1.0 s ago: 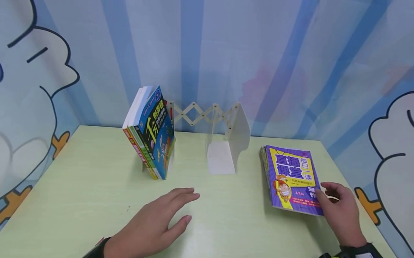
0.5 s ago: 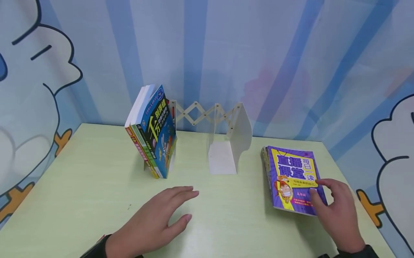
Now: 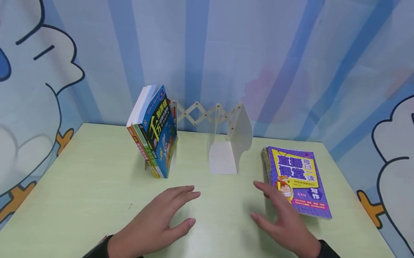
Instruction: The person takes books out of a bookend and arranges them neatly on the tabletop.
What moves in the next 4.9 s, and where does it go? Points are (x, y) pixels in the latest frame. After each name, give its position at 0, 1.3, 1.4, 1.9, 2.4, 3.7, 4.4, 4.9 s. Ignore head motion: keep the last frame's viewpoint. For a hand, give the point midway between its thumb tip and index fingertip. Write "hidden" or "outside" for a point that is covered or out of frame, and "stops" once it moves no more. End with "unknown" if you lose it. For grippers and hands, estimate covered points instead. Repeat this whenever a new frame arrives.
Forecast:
blue book with rabbit cover: (158, 132) (158, 132) (158, 132) (162, 131) (167, 130) (164, 131) (162, 143) (191, 207)
left hand: (199, 200) (162, 112) (160, 113) (160, 122) (167, 125) (165, 130) (165, 162) (170, 201)
right hand: (247, 192) (231, 202) (231, 201) (226, 199) (225, 198) (224, 203) (228, 204) (229, 197)

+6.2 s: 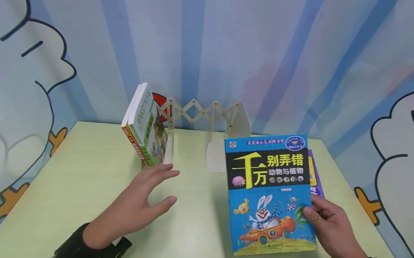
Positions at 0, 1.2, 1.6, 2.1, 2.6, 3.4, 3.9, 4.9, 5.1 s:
blue book with rabbit cover: (270, 193) (298, 179) stops
left hand: (181, 180) (181, 188) (185, 190) (184, 193) unknown
right hand: (292, 191) (319, 179) (315, 181) (296, 181) (308, 181) (308, 181) (292, 180) (224, 195) (224, 196)

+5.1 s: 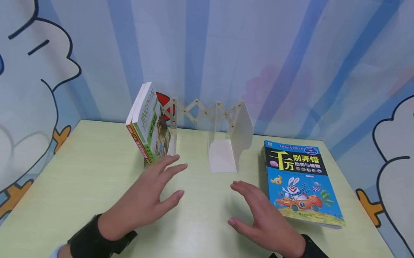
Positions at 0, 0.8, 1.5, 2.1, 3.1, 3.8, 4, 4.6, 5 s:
white and green book with lion cover: (152, 129) (155, 130) (162, 131) (165, 140) (173, 214) (199, 232) (213, 224) (291, 186) (308, 179)
left hand: (187, 175) (155, 117) (165, 134) (164, 154) (153, 196) (180, 200) (178, 187) (184, 192) (187, 200)
right hand: (227, 196) (224, 203) (225, 207) (227, 208) (228, 205) (235, 222) (248, 212) (311, 187) (329, 179)

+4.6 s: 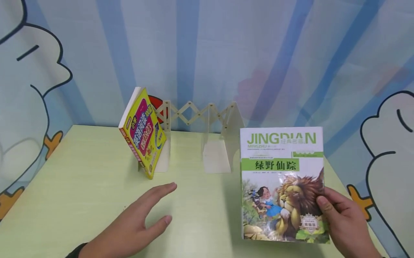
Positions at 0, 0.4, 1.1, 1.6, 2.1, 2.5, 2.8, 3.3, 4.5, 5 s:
white and green book with lion cover: (283, 184) (301, 176) (295, 178) stops
yellow book with pink title panel: (144, 132) (144, 132) (144, 132) (144, 132) (144, 132) (144, 132) (144, 132) (144, 132) (156, 132) (154, 137)
left hand: (178, 193) (182, 201) (182, 206) (182, 204) (183, 202) (188, 205) (191, 207) (182, 181) (157, 129) (153, 150)
right hand: (303, 184) (321, 176) (312, 176) (304, 174) (255, 195) (233, 204) (225, 208) (221, 212) (222, 223) (222, 224)

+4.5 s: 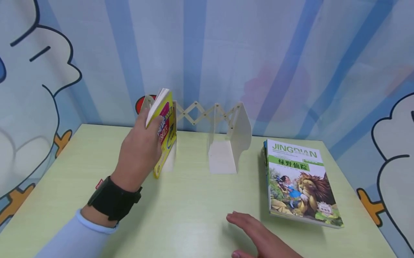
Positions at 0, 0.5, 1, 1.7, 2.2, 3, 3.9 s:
yellow book with pink title panel: (163, 132) (160, 137) (146, 157) (195, 237) (208, 229) (311, 178) (303, 183)
left hand: (163, 129) (159, 150) (134, 162) (168, 207) (175, 189) (175, 177) (179, 184)
right hand: (227, 224) (227, 226) (228, 224) (231, 221) (245, 216) (328, 184) (328, 188)

